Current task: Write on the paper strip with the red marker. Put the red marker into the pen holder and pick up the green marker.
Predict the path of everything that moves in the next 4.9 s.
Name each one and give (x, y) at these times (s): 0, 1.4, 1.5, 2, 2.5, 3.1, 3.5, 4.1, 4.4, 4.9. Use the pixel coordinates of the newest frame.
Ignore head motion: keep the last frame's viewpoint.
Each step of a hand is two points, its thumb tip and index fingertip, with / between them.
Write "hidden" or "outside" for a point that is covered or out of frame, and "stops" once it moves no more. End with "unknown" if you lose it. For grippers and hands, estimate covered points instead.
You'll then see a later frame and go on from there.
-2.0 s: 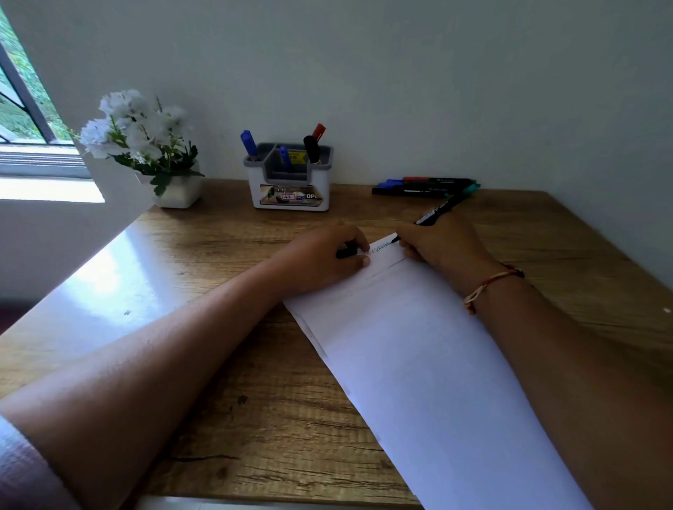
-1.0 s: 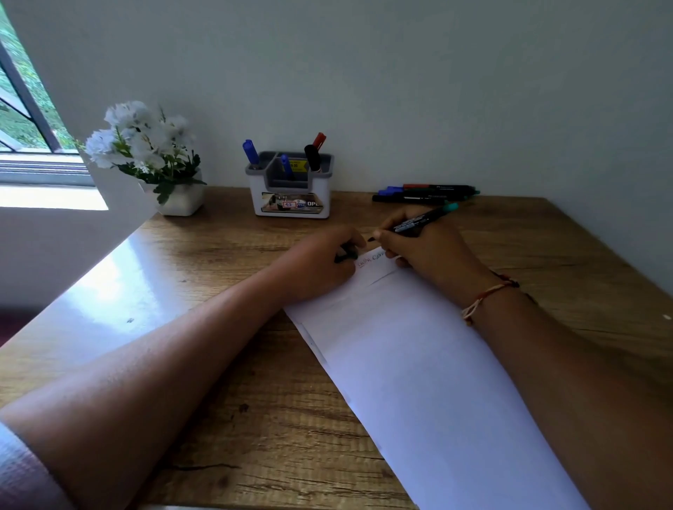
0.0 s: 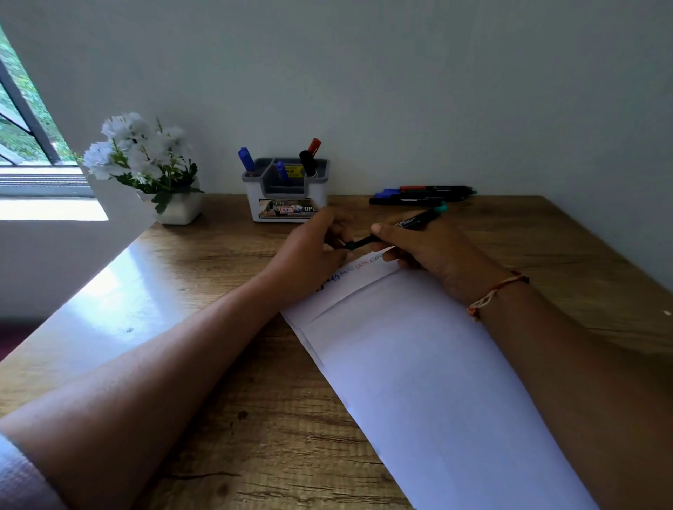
black marker with green cap and teal end: (395, 228) (375, 243) (375, 245) (346, 196) (250, 160) (269, 162) stops
left hand: (347, 253)/(350, 220) (357, 264)/(348, 252) (357, 265)/(349, 252) (327, 215)/(321, 200) (233, 164)/(225, 147) (256, 175)/(257, 150) (294, 198)/(299, 187) (352, 280)/(366, 265) stops
right hand: (375, 219)/(374, 229) (377, 218)/(388, 255) (377, 219)/(388, 255) (360, 248)/(373, 259) (359, 254)/(369, 259) (358, 253)/(367, 257) (358, 253)/(365, 258) (419, 240)/(430, 227) (416, 228)/(431, 200) (411, 223)/(424, 199)

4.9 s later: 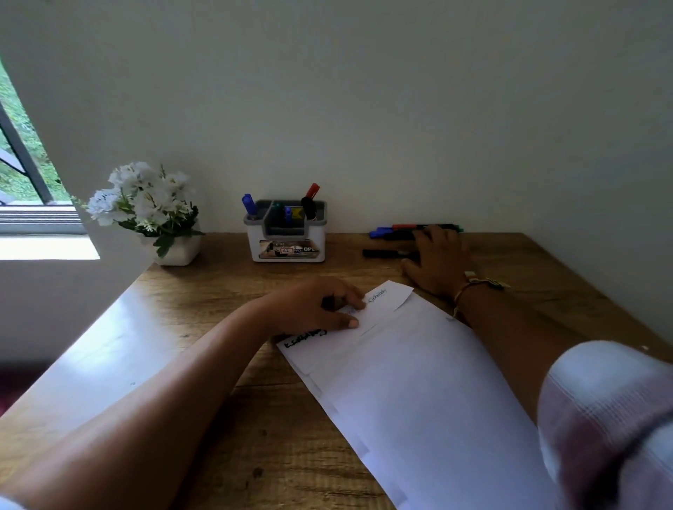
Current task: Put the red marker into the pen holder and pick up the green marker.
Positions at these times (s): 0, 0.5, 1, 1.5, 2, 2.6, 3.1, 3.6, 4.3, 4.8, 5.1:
black marker with black cap and teal end: (400, 253) (398, 229) (393, 265) (378, 275) (387, 273) (395, 270) (365, 312) (347, 305) (335, 318) (334, 317) (338, 314)
white paper sheets with folded strip: (437, 404) (453, 411) (442, 410) stops
left hand: (355, 321)/(367, 304) (357, 322)/(369, 306) (355, 320)/(366, 303) (350, 286)/(339, 296) (351, 277)/(357, 265) (341, 271)/(351, 273) (311, 308)/(319, 308) (294, 340)/(312, 327) (294, 338)/(318, 322) stops
right hand: (405, 261)/(415, 238) (406, 235)/(404, 223) (391, 235)/(369, 260) (372, 256)/(357, 264) (363, 261)/(356, 267) (368, 257)/(345, 266) (325, 319)/(315, 310) (311, 311)/(302, 319) (300, 338)/(298, 347) (302, 335)/(301, 345) (304, 328)/(304, 339)

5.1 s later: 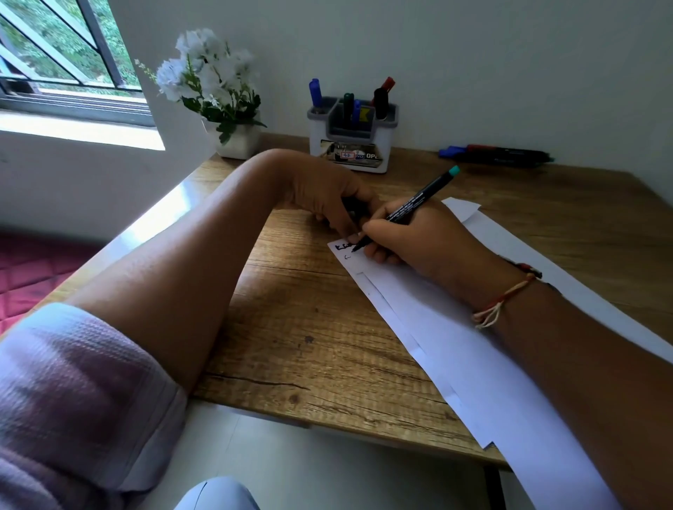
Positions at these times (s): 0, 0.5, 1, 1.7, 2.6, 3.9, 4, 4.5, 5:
black marker with black cap and teal end: (406, 209) (405, 211) (407, 210) (410, 206) (415, 203) (439, 188) (441, 188) (428, 190) (417, 191)
left hand: (348, 240)/(374, 230) (349, 238)/(373, 227) (349, 240)/(373, 229) (347, 239)/(375, 229) (350, 241)/(374, 231) (351, 210)/(367, 211) (351, 209)/(367, 210) (359, 206)/(373, 208) (370, 204)/(378, 199)
right hand: (363, 225)/(362, 235) (360, 229)/(361, 239) (365, 225)/(362, 236) (369, 224)/(366, 234) (373, 219)/(371, 232) (412, 178)/(397, 190) (412, 176)/(398, 190) (405, 174)/(388, 189) (396, 180)/(388, 192)

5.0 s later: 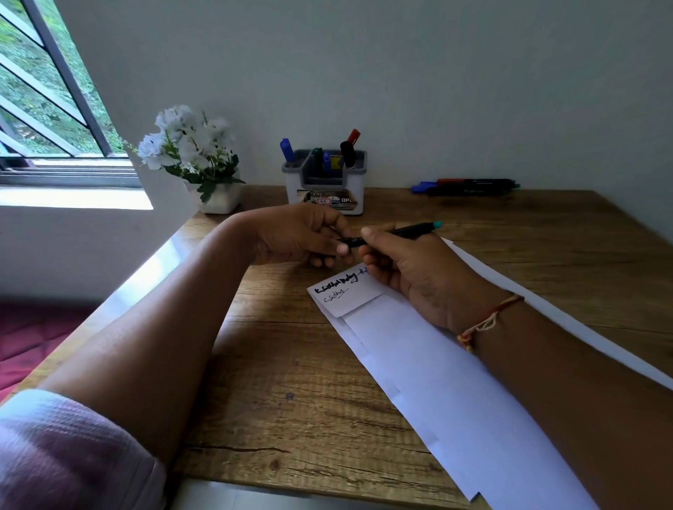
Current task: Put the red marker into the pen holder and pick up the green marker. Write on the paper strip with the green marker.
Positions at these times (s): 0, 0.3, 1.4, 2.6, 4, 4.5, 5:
black marker with black cap and teal end: (387, 234) (381, 235) (289, 123) (297, 154) stops
left hand: (344, 250)/(353, 243) (341, 247)/(347, 238) (270, 128)/(259, 124) (287, 165)/(291, 149) (375, 277)/(396, 252) stops
right hand: (365, 227)/(359, 237) (378, 223)/(362, 233) (371, 209)/(359, 227) (354, 224)/(349, 243) (457, 217)/(475, 200) (445, 212)/(462, 179) (449, 209)/(465, 178)

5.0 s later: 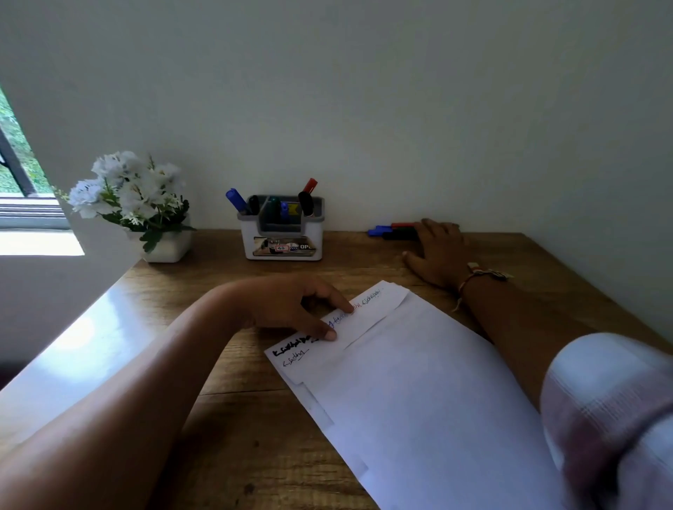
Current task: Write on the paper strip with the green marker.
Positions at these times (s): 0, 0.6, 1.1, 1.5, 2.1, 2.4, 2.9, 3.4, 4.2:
black marker with teal end: (408, 237) (417, 247) (418, 251) (414, 227) (360, 322) (362, 324) (357, 309) (358, 298) (429, 388)
dark green marker with white label: (428, 235) (425, 244) (425, 249) (427, 258) stops
left hand: (337, 331)/(358, 303) (336, 332)/(357, 305) (338, 333)/(358, 306) (337, 333)/(358, 307) (333, 325)/(338, 303) (334, 268)/(334, 289) (324, 252)/(328, 263) (310, 307)/(321, 307) (321, 336)/(345, 314)
right hand: (404, 252)/(416, 223) (408, 251)/(419, 236) (409, 246)/(411, 246) (401, 235)/(407, 228) (341, 281)/(333, 298) (338, 281)/(331, 296) (346, 273)/(332, 280) (362, 282)/(342, 278) (386, 390)/(402, 345)

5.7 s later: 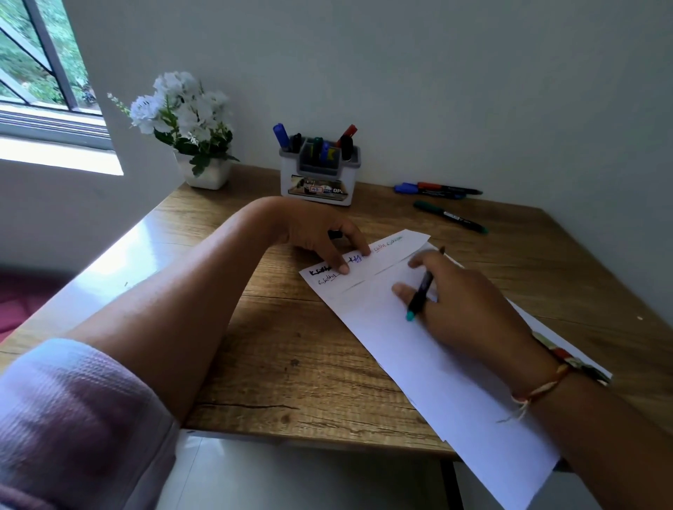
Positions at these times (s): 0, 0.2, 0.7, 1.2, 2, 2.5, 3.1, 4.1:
black marker with teal end: (425, 284) (416, 233) (396, 252) (391, 253) (395, 250) (398, 248) (400, 248) (405, 245)
right hand: (392, 280)/(406, 260) (390, 209)/(364, 236) (355, 261)/(350, 260) (350, 259)/(348, 265) (355, 256)/(355, 265) (357, 255)/(357, 265) (361, 256)/(360, 262) (368, 249)/(366, 253)

